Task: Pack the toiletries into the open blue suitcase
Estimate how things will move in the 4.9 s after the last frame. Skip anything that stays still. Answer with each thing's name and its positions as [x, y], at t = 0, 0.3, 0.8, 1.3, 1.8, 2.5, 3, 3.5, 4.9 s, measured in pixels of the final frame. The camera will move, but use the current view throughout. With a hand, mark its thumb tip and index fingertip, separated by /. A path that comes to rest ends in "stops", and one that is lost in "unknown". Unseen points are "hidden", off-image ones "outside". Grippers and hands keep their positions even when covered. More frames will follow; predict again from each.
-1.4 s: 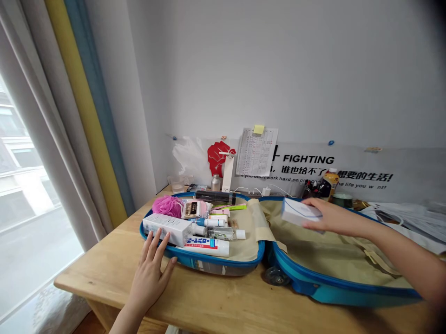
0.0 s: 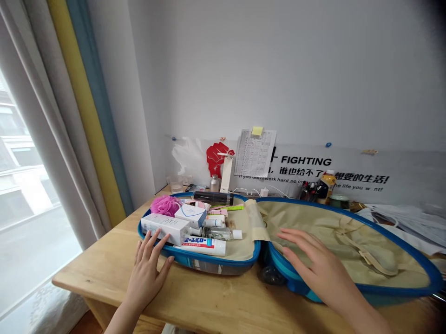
blue suitcase: [281, 244] [281, 244] [275, 244] [258, 245] [231, 244] [225, 246] stops
long white carton: [165, 228] [165, 228] [165, 228] [165, 228] [165, 228] [165, 228] [117, 227] hidden [293, 263]
left hand: [167, 254]/[168, 234] [179, 261]/[183, 242] [207, 261]/[204, 260] [183, 264]/[180, 261] [142, 266]/[141, 260] [133, 256]/[137, 257] [124, 220]/[116, 207] unknown
right hand: [285, 247]/[278, 237] [325, 295]/[324, 274] [318, 289]/[324, 288] [295, 291]/[300, 296] [258, 291]/[254, 294] [308, 281]/[298, 269] [321, 291]/[307, 275] [321, 289]/[306, 277] [326, 299]/[311, 281]

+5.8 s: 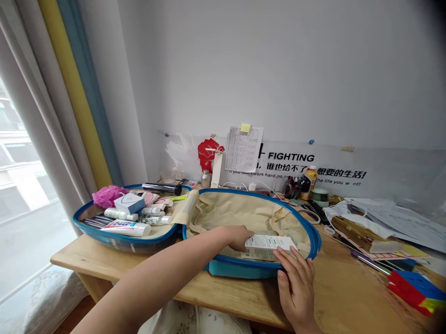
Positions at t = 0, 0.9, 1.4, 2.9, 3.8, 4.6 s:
small white and blue box: [130, 203] [130, 203] [116, 190] [224, 240] stops
black cylindrical bottle: [162, 188] [162, 188] [162, 188] [161, 188] [179, 169] [238, 252]
left hand: [246, 255]/[254, 239] [148, 194]/[134, 193] [140, 188]/[127, 177] [188, 194]/[187, 183] [186, 175]/[186, 160] [225, 249]/[227, 241]

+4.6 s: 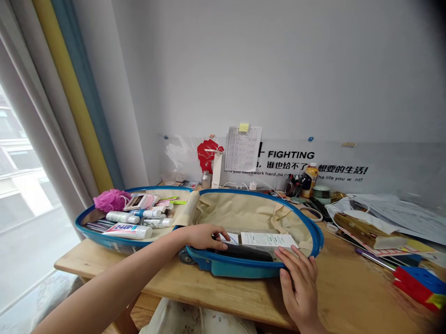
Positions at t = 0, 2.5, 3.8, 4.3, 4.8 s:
black cylindrical bottle: [240, 252] [224, 233] stops
box of cotton swabs: [137, 201] [166, 184] [218, 218] stops
left hand: [226, 249]/[229, 241] [168, 190]/[158, 179] [214, 229]/[220, 214] [214, 228]/[219, 216] [214, 224]/[215, 216]

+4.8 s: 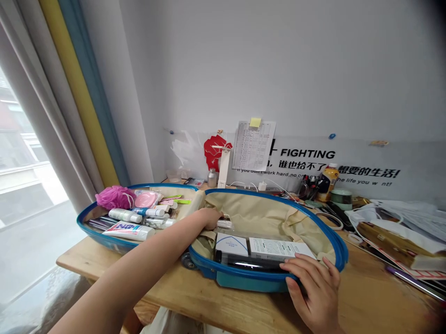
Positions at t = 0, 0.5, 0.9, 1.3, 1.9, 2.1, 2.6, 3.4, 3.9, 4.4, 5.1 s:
box of cotton swabs: [224, 222] [221, 213] [219, 214] [219, 212] [218, 212] [219, 212] [219, 210] stops
white bottle with green print: [125, 215] [125, 215] [125, 215] [125, 215] [125, 215] [125, 215] [128, 211] [129, 208] [136, 188] [225, 195] [239, 216]
left hand: [220, 227]/[221, 218] [217, 218]/[218, 211] [215, 219]/[217, 213] [214, 216]/[214, 209] [216, 216]/[214, 211] [216, 217]/[214, 213] [161, 191]/[162, 185] [122, 212]/[134, 205] [134, 195]/[136, 185] [223, 187]/[220, 190] [232, 216]/[230, 211]
right hand: [287, 275]/[282, 267] [263, 256]/[266, 257] [241, 250]/[229, 240] [252, 255]/[239, 242] [252, 270]/[240, 248] stops

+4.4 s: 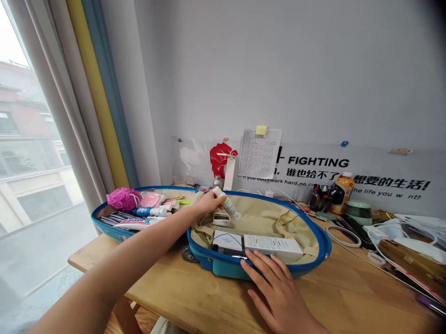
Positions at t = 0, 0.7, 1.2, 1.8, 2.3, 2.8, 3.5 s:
box of cotton swabs: [222, 218] [222, 216] [222, 215] [254, 208] [270, 227] [269, 225] [266, 225]
white bottle with green print: [226, 203] [242, 224] stops
left hand: [226, 195]/[223, 197] [235, 226]/[234, 220] [227, 225]/[227, 220] [252, 215]/[254, 207] [265, 233]/[264, 226] [268, 236]/[270, 229] [155, 211]/[152, 209]

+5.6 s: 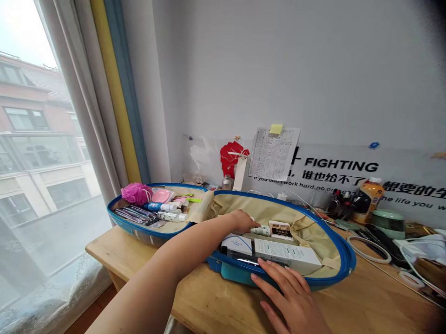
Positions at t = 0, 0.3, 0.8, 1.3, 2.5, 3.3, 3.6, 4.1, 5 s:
toothpaste tube: [249, 220] [249, 221] [238, 223] stops
clear bottle with white cap: [172, 216] [172, 216] [172, 216] [171, 216] [243, 231] stops
small blue and white tube: [161, 207] [161, 207] [161, 207] [161, 207] [161, 207] [161, 207] [169, 206] [233, 212] [241, 221]
left hand: [250, 233]/[259, 228] [247, 233]/[250, 228] [195, 190]/[195, 184] [160, 217]/[173, 211] [229, 233]/[234, 223] [177, 204]/[176, 200] [174, 208]/[173, 202] [234, 216]/[234, 210] [200, 194]/[199, 189]

